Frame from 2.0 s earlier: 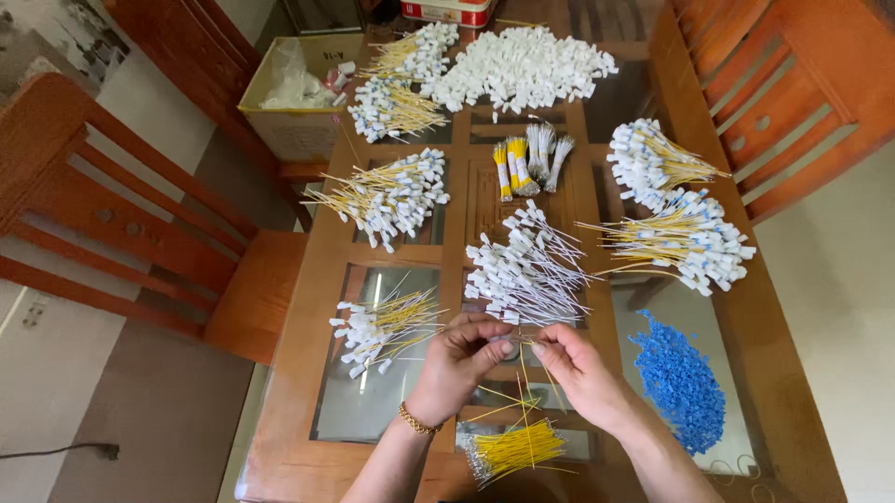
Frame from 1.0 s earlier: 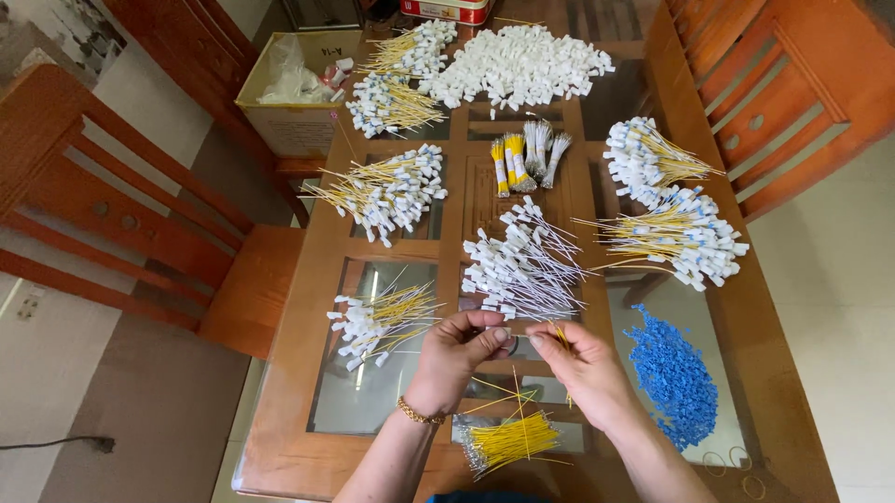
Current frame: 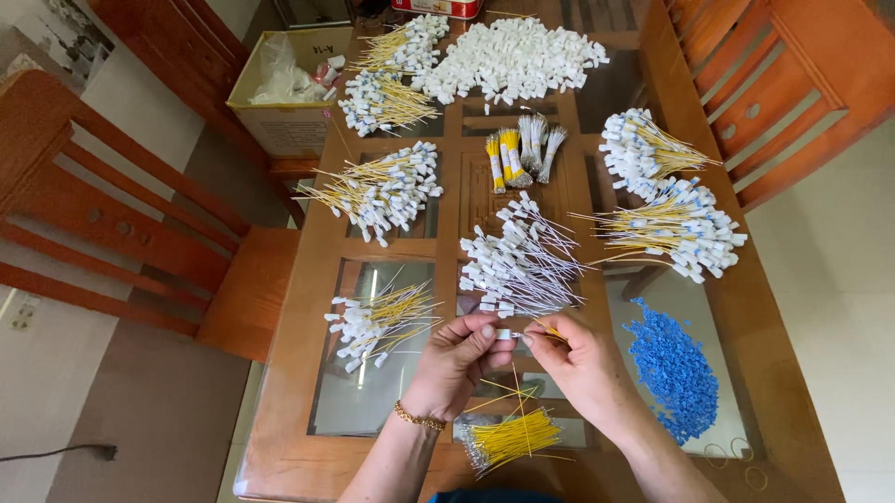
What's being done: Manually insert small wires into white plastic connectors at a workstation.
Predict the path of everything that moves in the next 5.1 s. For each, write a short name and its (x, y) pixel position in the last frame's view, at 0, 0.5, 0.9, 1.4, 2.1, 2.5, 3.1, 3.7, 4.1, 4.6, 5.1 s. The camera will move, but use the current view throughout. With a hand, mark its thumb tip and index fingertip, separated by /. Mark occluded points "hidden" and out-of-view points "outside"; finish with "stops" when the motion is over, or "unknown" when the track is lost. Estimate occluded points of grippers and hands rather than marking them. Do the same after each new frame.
white connector with wire: (503, 334) (506, 342) (502, 347) (360, 308) hidden hidden hidden hidden hidden hidden hidden
white connector with wire: hidden hidden hidden hidden (477, 223) (480, 228) (483, 234) (503, 307) (517, 319) (517, 324) (337, 306)
few yellow wires: (550, 334) (537, 337) (529, 337) (581, 303) (587, 304) (577, 299) (597, 307) (554, 316) (550, 324) (543, 324) (601, 310)
left hand: (485, 332)/(493, 322) (490, 338)/(497, 329) (486, 342)/(493, 336) (366, 311)/(363, 298) (476, 238)/(481, 239) (467, 253)/(482, 238) (481, 241)/(483, 231) (488, 310)/(498, 297) (502, 320)/(512, 308) (503, 326)/(510, 314) (354, 317)/(355, 312)
right hand: (529, 345)/(529, 335) (525, 351)/(521, 343) (518, 350)/(521, 352) (575, 309)/(572, 314) (585, 310)/(575, 307) (568, 307)/(563, 299) (577, 310)/(572, 303) (538, 324)/(533, 316) (541, 331)/(534, 325) (537, 330)/(532, 328) (595, 316)/(598, 312)

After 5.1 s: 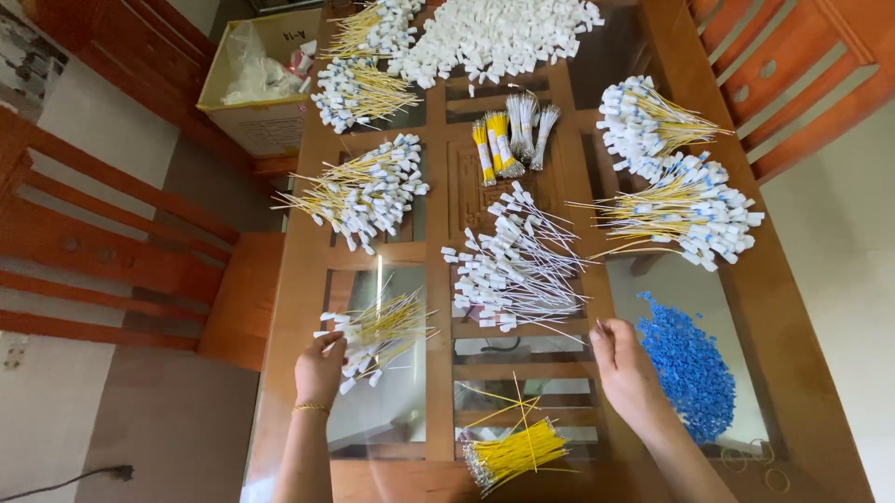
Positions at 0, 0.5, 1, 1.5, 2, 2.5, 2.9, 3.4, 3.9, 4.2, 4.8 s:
white connector with wire: hidden hidden (466, 261) (493, 354) (500, 369) (496, 364) (494, 363) (492, 371) (495, 376) (495, 378) (332, 315)
few yellow wires: (601, 328) (580, 336) (571, 328) (531, 360) (534, 370) (543, 371) (544, 381) (537, 388) (534, 381) (521, 381) (576, 331)
left hand: (342, 345)/(344, 339) (493, 272)/(497, 253) (473, 269)/(473, 255) (494, 360)/(496, 355) (496, 377)/(502, 376) (486, 372)/(491, 353) (475, 363)/(486, 346) (472, 357)/(487, 359) (477, 363)/(488, 366) (480, 367)/(488, 370) (365, 330)/(365, 323)
right hand: (594, 337)/(598, 330) (568, 346)/(570, 341) (560, 340)/(557, 333) (510, 366)/(509, 363) (518, 381)/(514, 376) (524, 383)/(519, 373) (531, 386)/(530, 381) (525, 392)/(526, 387) (521, 391)/(522, 391) (513, 389)/(511, 385) (575, 342)/(579, 334)

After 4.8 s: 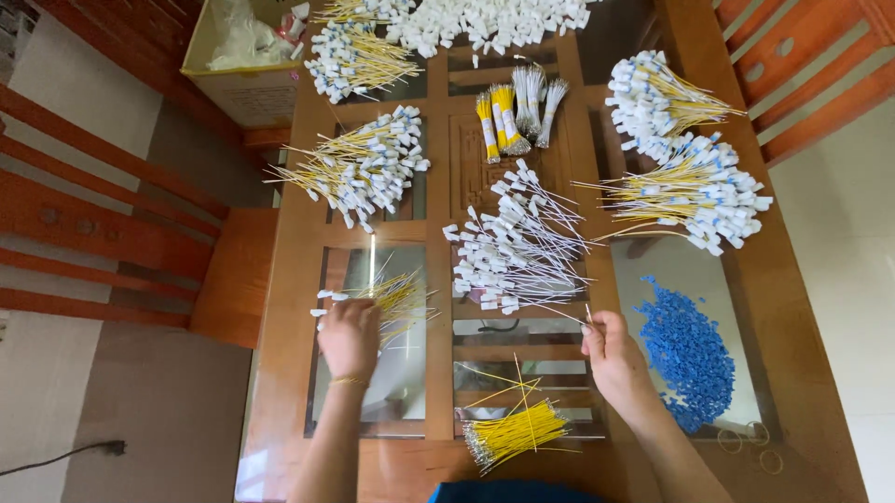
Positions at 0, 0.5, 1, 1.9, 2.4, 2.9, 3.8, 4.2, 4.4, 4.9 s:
white connector with wire: hidden (467, 265) (488, 327) (512, 360) (514, 359) (504, 367) (361, 305) hidden hidden hidden
few yellow wires: (590, 320) (572, 325) (532, 342) (549, 368) (550, 365) (526, 378) hidden hidden hidden hidden
small bunch of loose yellow wires: (513, 386) (513, 386) (513, 386) (513, 386) (513, 386) (513, 386) (480, 397) (495, 402) (492, 405) (537, 343)
left hand: (374, 313)/(374, 307) (466, 280)/(471, 276) (480, 339)/(486, 316) (491, 357)/(510, 348) (495, 353)/(506, 345) (492, 356)/(497, 356) (395, 313)/(392, 299) (401, 327)/(398, 313) (406, 330)/(404, 315) (487, 336)/(489, 325)
right hand: (589, 331)/(593, 323) (564, 335)/(560, 321) (531, 339)/(531, 339) (550, 371)/(550, 373) (547, 374)/(548, 372) (520, 369)/(524, 377) (479, 400)/(478, 377) (513, 408)/(513, 390) (509, 402)/(515, 399) (553, 363)/(544, 347)

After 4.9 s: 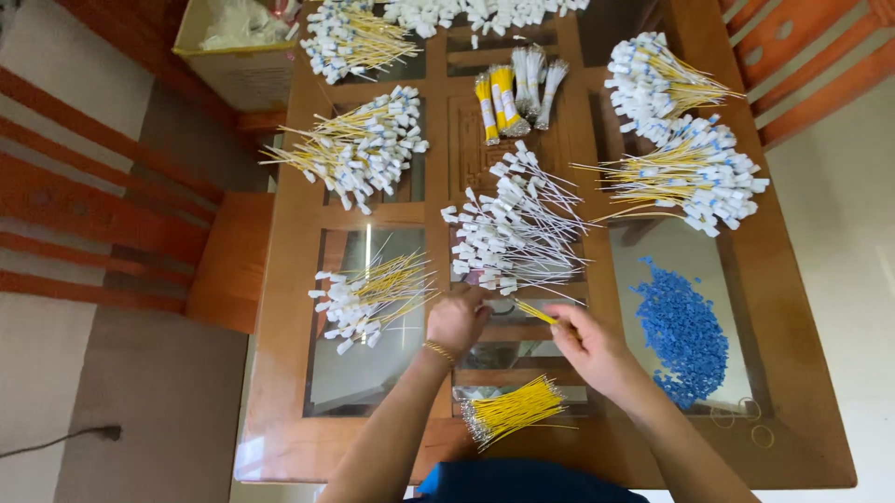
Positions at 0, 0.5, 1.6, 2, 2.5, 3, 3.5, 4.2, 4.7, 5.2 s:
white connector with wire: hidden (485, 294) (501, 323) (512, 336) (510, 336) (335, 304) hidden hidden hidden hidden
white connector with wire: hidden (513, 313) (513, 313) (513, 313) (513, 313) (513, 313) (513, 313) (515, 320) (519, 337) (527, 344)
small bunch of loose yellow wires: (538, 314) (569, 296) (557, 337) (550, 335) (540, 335) (606, 281) (589, 308) (575, 325) (576, 351) (575, 354)
left hand: (487, 310)/(489, 299) (486, 302)/(486, 294) (496, 332)/(505, 314) (506, 341)/(517, 325) (503, 341)/(513, 325) (363, 317)/(367, 305) (521, 327)/(513, 305) (515, 335)/(515, 322) (507, 344)/(520, 330) (513, 351)/(527, 335)
right hand: (554, 332)/(546, 317) (573, 307)/(568, 295) (555, 341)/(548, 330) (539, 353)/(537, 346) (537, 349)/(531, 333) (598, 297)/(582, 287) (581, 324)/(575, 307) (556, 334)/(551, 318) (557, 361)/(555, 351) (563, 366)/(563, 358)

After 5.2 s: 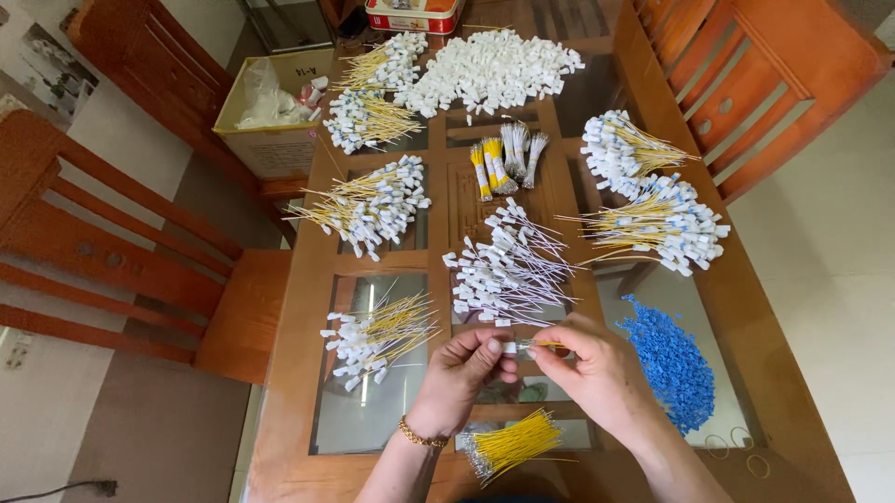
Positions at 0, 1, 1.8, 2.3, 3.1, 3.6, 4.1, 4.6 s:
white connector with wire: (509, 347) (434, 338) hidden hidden hidden hidden hidden hidden
white connector with wire: hidden hidden hidden hidden (450, 256) (440, 235) (451, 329) (501, 357)
small bunch of loose yellow wires: (547, 344) (534, 326) (590, 330) (586, 349) (572, 320) (556, 284) (488, 332) (539, 363)
small white plastic connector: hidden (451, 252) (448, 257) (453, 213) (458, 156) stops
left hand: (495, 347)/(508, 336) (432, 340)/(438, 333) (446, 259)/(445, 254) (454, 232)/(454, 236) (451, 261)/(449, 254) (445, 243)/(442, 233) (436, 330)/(449, 317) (484, 356)/(494, 345)
right hand: (538, 357)/(537, 349) (530, 339)/(519, 332) (588, 342)/(586, 340) (578, 353)/(580, 349) (568, 327)/(566, 319) (550, 294)/(543, 286) (481, 340)/(478, 333) (534, 371)/(530, 364)

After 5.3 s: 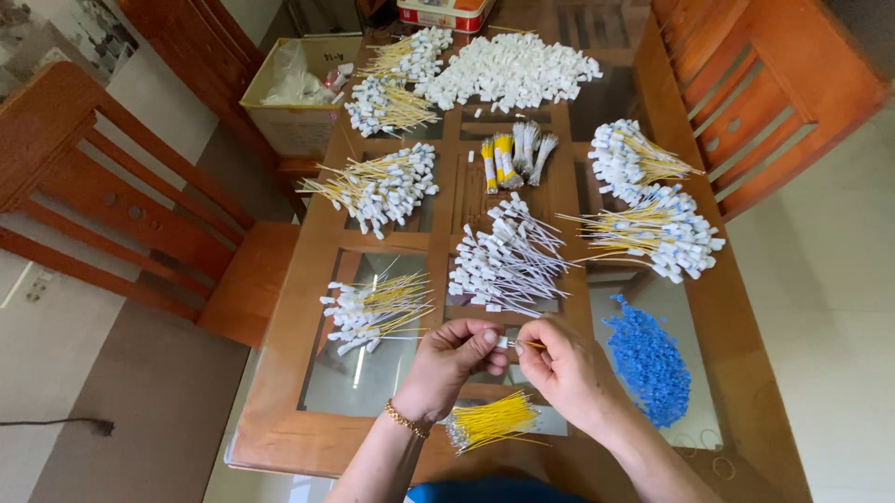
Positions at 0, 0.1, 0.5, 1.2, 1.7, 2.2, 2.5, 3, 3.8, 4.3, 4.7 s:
white connector with wire: (502, 342) (492, 338) (458, 343) (330, 299) hidden hidden hidden hidden hidden hidden hidden
white connector with wire: hidden hidden hidden hidden (463, 261) (453, 279) (446, 296) (453, 304) (469, 312) (376, 282) (339, 273)
white connector with wire: hidden hidden hidden hidden hidden (485, 343) (486, 377) stops
small bunch of loose yellow wires: (533, 345) (520, 338) (475, 339) (560, 312) (522, 314) (483, 278) (469, 295) (476, 307) (480, 311) hidden hidden
thick bundle of yellow wires: (492, 421) (492, 421) (492, 421) (492, 421) (492, 421) (492, 421) (492, 421) (492, 421) (492, 421) (492, 421) (469, 411)
left hand: (490, 336)/(498, 331) (478, 332)/(488, 327) (445, 337)/(454, 336) (346, 300)/(345, 296) (468, 277)/(472, 273) (457, 287)/(459, 274) (440, 302)/(445, 285) (444, 309)/(450, 293) (458, 317)/(465, 307) (394, 288)/(392, 287) (365, 296)/(363, 281)
right hand: (526, 352)/(527, 345) (513, 348)/(513, 343) (471, 342)/(473, 342) (552, 317)/(558, 312) (525, 323)/(522, 317) (483, 285)/(484, 280) (472, 300)/(470, 296) (480, 309)/(483, 307) (481, 316)/(482, 313) (487, 327)/(484, 323) (463, 417)/(470, 395)

